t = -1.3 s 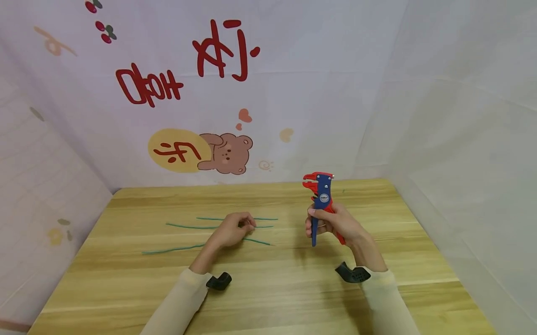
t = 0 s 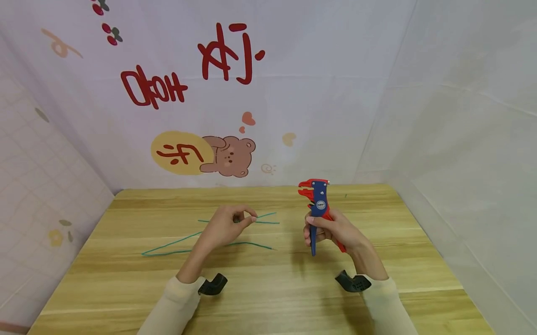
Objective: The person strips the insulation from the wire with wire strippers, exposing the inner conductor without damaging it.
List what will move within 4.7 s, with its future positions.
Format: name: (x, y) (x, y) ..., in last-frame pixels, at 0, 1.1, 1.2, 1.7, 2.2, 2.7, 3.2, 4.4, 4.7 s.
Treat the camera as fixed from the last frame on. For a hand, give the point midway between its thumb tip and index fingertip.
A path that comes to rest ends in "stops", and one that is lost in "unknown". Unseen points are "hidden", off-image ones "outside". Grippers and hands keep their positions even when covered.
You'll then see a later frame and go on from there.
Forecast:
red and blue wire stripper: (321, 206) (314, 209) (313, 210) (309, 213) (304, 217) (304, 217) (302, 220) (296, 223) (295, 224)
green wire: (204, 232) (203, 227) (202, 227) (202, 226) (195, 226) stops
left hand: (256, 221) (256, 214) (257, 214) (258, 214) (254, 214) (251, 211) (251, 214) stops
right hand: (307, 223) (303, 228) (302, 229) (297, 234) (292, 239) (293, 240) (289, 243) (285, 247) (284, 249)

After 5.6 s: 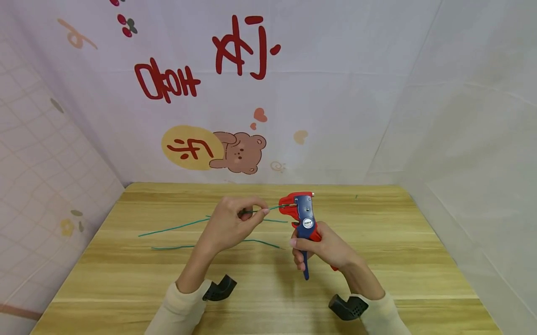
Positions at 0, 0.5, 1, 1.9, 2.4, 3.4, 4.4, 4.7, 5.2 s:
left hand: (268, 215) (266, 213) (265, 212) (268, 214) (265, 215) (260, 215) (256, 215) stops

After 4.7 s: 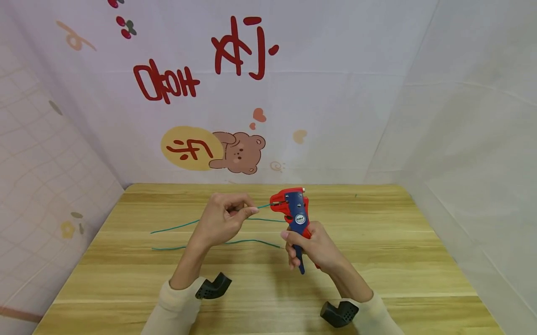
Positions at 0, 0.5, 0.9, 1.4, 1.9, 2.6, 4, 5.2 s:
red and blue wire stripper: (300, 219) (300, 219) (313, 213) (330, 205) (333, 202) (337, 200) (343, 199) (343, 198)
green wire: (199, 221) (198, 220) (192, 222) (185, 224) (197, 224) (206, 224) (218, 224) (225, 226)

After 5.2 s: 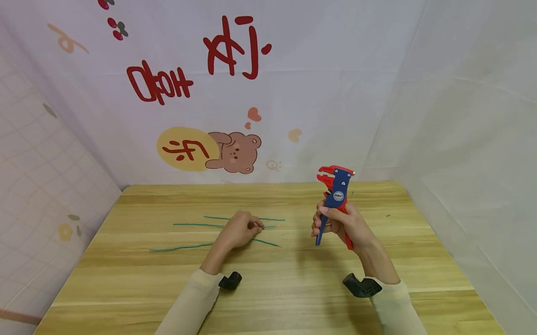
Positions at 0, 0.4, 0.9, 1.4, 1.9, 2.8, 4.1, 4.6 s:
red and blue wire stripper: (338, 196) (336, 197) (339, 195) (338, 195) (333, 198) (326, 202) (321, 206) (317, 208)
green wire: (231, 219) (231, 219) (231, 219) (231, 219) (231, 219) (232, 217) (219, 221) (214, 222)
left hand: (262, 231) (262, 230) (264, 222) (267, 218) (269, 218) (265, 219) (261, 207) (261, 207)
right hand: (321, 211) (321, 212) (323, 211) (322, 211) (319, 214) (312, 219) (307, 223) (305, 226)

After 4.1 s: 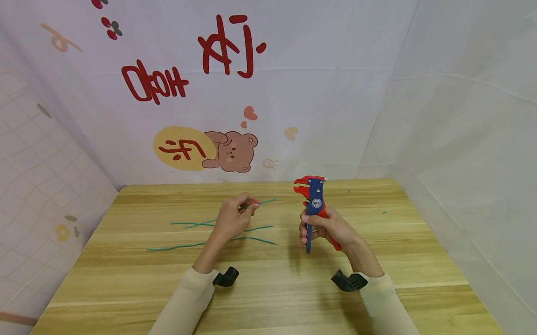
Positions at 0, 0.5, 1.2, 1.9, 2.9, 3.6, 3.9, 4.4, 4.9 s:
red and blue wire stripper: (316, 204) (313, 206) (306, 210) (298, 216) (295, 220) stops
green wire: (216, 220) (210, 221) (202, 219) stops
right hand: (303, 221) (301, 224) (295, 230) (288, 237) (286, 244) (285, 244) (284, 245) stops

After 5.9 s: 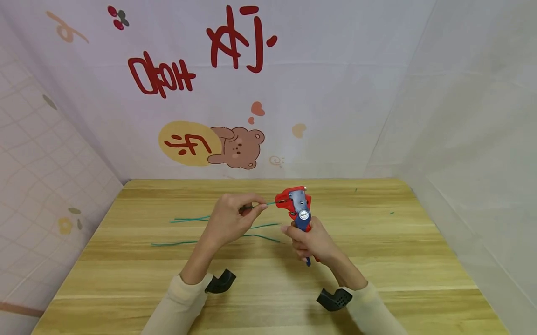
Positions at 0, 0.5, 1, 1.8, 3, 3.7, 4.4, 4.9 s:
right hand: (291, 237) (287, 240) (286, 241) (286, 238) (285, 244) (283, 242) stops

